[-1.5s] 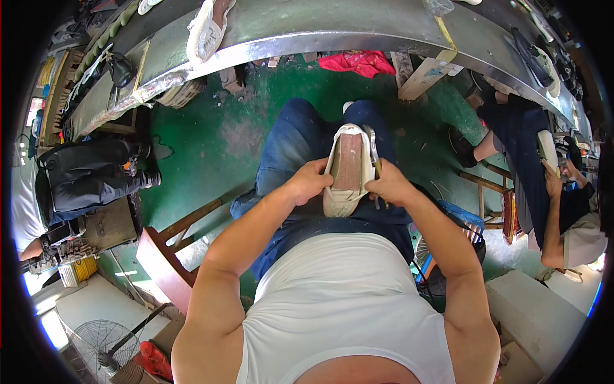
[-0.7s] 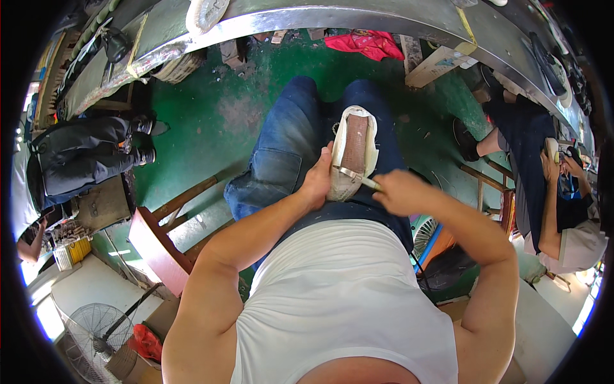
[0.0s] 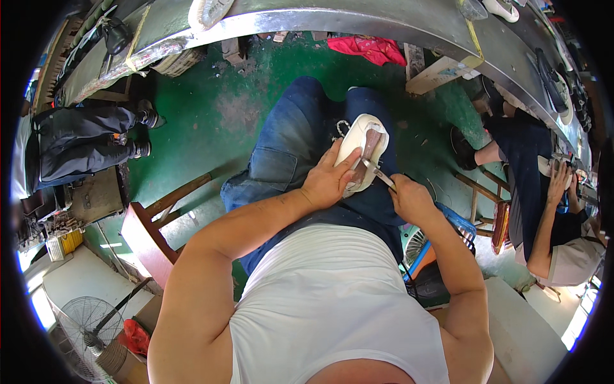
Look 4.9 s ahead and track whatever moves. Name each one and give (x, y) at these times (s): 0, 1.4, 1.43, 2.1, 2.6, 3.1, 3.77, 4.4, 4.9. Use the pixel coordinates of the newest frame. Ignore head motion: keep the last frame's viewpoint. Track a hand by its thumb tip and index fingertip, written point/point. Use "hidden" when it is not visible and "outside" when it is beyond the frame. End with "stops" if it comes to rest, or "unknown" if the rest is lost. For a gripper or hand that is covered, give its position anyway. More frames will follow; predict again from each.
white loafer on a last: (363, 154) (351, 131) (354, 131) (353, 163) (348, 158) (351, 158) (353, 162) (354, 158) (336, 139)
metal lasting pliers: (380, 175) (396, 172) (395, 172) (370, 169) (368, 171) (381, 174) (377, 147) (373, 155) (479, 78)
left hand: (348, 171)/(355, 148) (356, 136)/(348, 95) (365, 131)/(356, 91) (340, 157)/(343, 142) (344, 154)/(336, 131) (351, 159)/(358, 139) (354, 167)/(357, 139) (346, 183)/(333, 141) (343, 110)/(347, 111)
right hand: (391, 189)/(396, 180) (389, 194)/(387, 188) (389, 194)/(387, 187) (387, 191)/(390, 182) (368, 196)/(366, 192) (383, 187)/(377, 191) (381, 152)/(384, 167) (375, 176)/(382, 177) (474, 80)/(481, 75)

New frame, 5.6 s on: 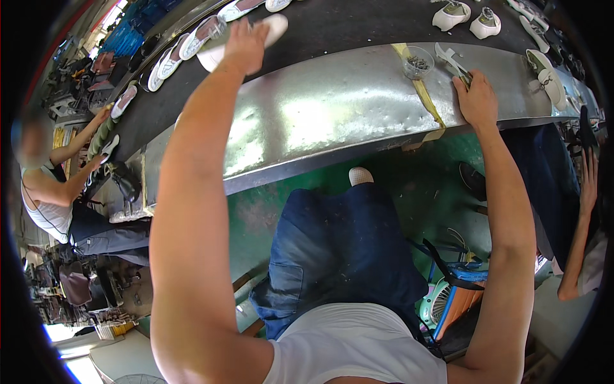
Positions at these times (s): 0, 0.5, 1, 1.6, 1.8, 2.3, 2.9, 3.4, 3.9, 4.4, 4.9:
white loafer on a last: (245, 42) (264, 23) (264, 23) (274, 24) (269, 25) (258, 37) hidden hidden hidden hidden hidden
metal lasting pliers: (455, 67) (456, 67) (452, 69) (452, 73) (452, 70) (451, 94) (349, 257) (331, 232) (354, 269) (346, 259) (388, 271)
white loafer on a last: (190, 159) (190, 159) (190, 159) (192, 173) (192, 178) (195, 193) (327, 276) (338, 272) (333, 270) (329, 269) (341, 293)
left hand: (254, 53)/(264, 33) (215, 83)/(213, 74) (255, 61)/(240, 42) (284, 38)/(286, 17) (269, 51)/(268, 34) (176, 154)/(184, 147) (318, 261)/(316, 232) (337, 258)/(332, 230) (325, 251)/(324, 226) (322, 252)/(321, 229) (343, 311)/(325, 287)
right hand: (458, 78)/(472, 75) (458, 78)/(472, 75) (457, 82)/(470, 75) (458, 86)/(472, 78) (458, 83)/(471, 76) (457, 122)/(465, 108) (346, 286)/(355, 266) (345, 250)/(345, 238) (355, 284)/(355, 282) (353, 276)/(357, 267) (366, 291)/(368, 280)

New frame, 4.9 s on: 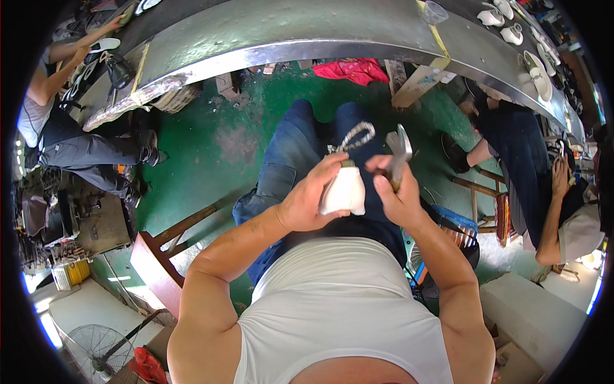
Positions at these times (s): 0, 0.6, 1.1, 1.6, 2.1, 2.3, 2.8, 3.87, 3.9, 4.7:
metal lasting pliers: (399, 158) (357, 150) (371, 151) (385, 192) (357, 192) (354, 193) (352, 193) (359, 160) (358, 160) (342, 173)
white loafer on a last: (343, 187) (338, 192) (340, 169) (348, 179) (351, 177) (351, 176) (347, 178) (338, 174) stops
left hand: (344, 209)/(339, 160) (346, 211)/(333, 172) (331, 157)/(331, 156) (340, 196)/(336, 169) (343, 210)/(337, 172) (344, 210)/(337, 173) (320, 165)/(337, 169) (326, 185)/(319, 169) (327, 185)/(321, 169) (330, 197)/(325, 169)
right hand: (374, 180)/(377, 168) (344, 169)/(346, 162) (345, 168)/(362, 156) (387, 209)/(383, 193) (377, 204)/(378, 198) (371, 210)/(371, 202) (367, 210)/(369, 201) (364, 173)/(374, 176) (364, 175)/(374, 178) (351, 189)/(358, 196)

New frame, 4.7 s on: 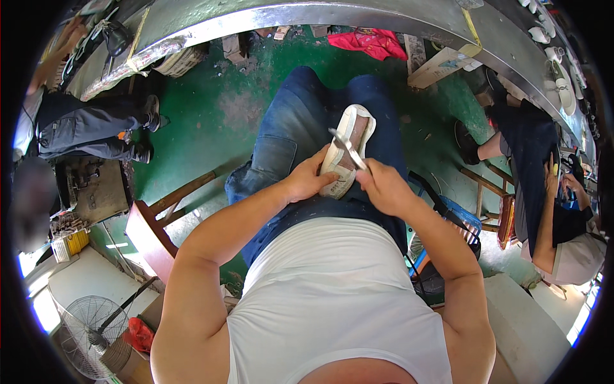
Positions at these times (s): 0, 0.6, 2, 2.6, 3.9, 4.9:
metal lasting pliers: (351, 153) (407, 163) (385, 153) (369, 167) (372, 176) (385, 161)
white loafer on a last: (346, 152) (349, 112) (355, 153) (348, 154) (350, 154) (354, 154)
left hand: (335, 176)/(333, 145) (359, 101)/(342, 75) (343, 134)/(341, 138) (352, 135)/(353, 128) (365, 142)/(358, 136) (352, 182)/(332, 138)
right hand: (359, 171)/(365, 179) (403, 176)/(398, 177) (393, 175)/(397, 176) (367, 183)/(364, 184) (390, 193)/(385, 171) (394, 191)/(395, 190)

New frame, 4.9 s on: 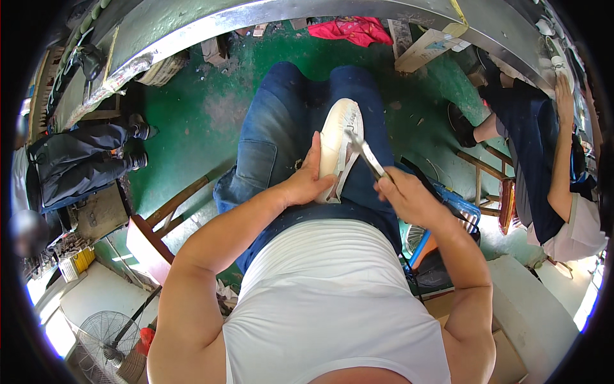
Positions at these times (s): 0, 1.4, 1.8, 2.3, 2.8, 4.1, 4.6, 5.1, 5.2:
metal lasting pliers: (369, 158) (491, 18) (490, 19) (491, 24) (487, 19) (393, 138) (341, 137) (344, 131) (347, 135)
white loafer on a last: (340, 151) outside outside outside outside outside hidden hidden hidden
white loafer on a last: hidden outside outside outside outside (313, 129) (311, 145) (320, 143) (321, 144)
left hand: (337, 182)/(314, 137) outside outside outside outside (316, 98)/(302, 67) (309, 110)/(312, 88) (316, 114)/(322, 93) (320, 111)/(323, 92)
right hand: (380, 190)/(383, 188) (493, 25)/(504, 27) (494, 29)/(505, 32) (494, 34)/(505, 33) (489, 27)/(501, 27) (389, 157)/(386, 155) (340, 155)/(340, 159) (351, 155)/(357, 148) (357, 160)/(364, 151)

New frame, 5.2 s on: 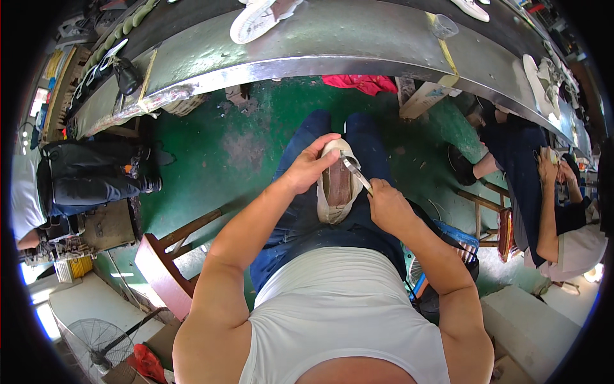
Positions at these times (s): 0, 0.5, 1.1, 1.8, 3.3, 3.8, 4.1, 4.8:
metal lasting pliers: (359, 175) (412, 163) (356, 152) (375, 187) (375, 192) (364, 173) (357, 198) (386, 198)
white loafer on a last: (338, 181) (351, 180) (343, 187) (347, 188) (354, 179) (346, 186) (351, 186) (344, 191)
left hand: (338, 153)/(340, 136) (350, 203)/(355, 154) (345, 203)/(332, 161) (333, 206)/(342, 175) (346, 196)/(351, 173) (336, 199)/(324, 178) (341, 213)/(328, 179) (347, 186)/(345, 172)
right hand: (367, 196)/(373, 188) (392, 187)/(395, 169) (355, 171)/(355, 166) (364, 202)/(366, 194) (385, 211)/(391, 206) (371, 188)/(381, 188) (366, 213)/(374, 212) (389, 219)/(386, 210)

